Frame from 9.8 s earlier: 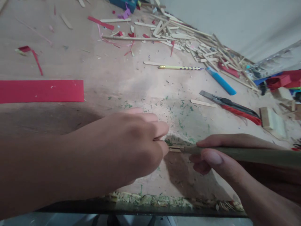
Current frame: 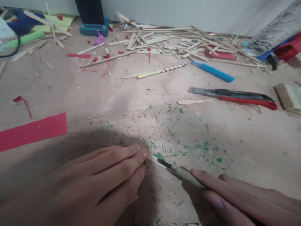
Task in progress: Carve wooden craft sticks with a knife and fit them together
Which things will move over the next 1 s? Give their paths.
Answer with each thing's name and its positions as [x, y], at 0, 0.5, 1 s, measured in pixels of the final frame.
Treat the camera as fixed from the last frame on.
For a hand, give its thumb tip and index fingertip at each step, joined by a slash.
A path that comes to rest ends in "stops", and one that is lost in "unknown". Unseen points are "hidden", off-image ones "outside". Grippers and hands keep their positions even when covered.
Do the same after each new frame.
left hand: [126, 179]/[146, 172] [128, 183]/[147, 173] [137, 189]/[155, 169]

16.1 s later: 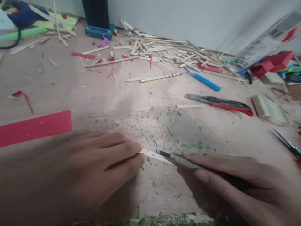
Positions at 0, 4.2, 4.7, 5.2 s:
wooden-handled carving knife: [190, 164] hidden [173, 164] [174, 164]
flat wooden craft stick: [154, 156] [143, 155] stops
left hand: [129, 163]/[143, 161] [121, 144]/[124, 162] [125, 144]/[130, 158] [122, 143]/[127, 161]

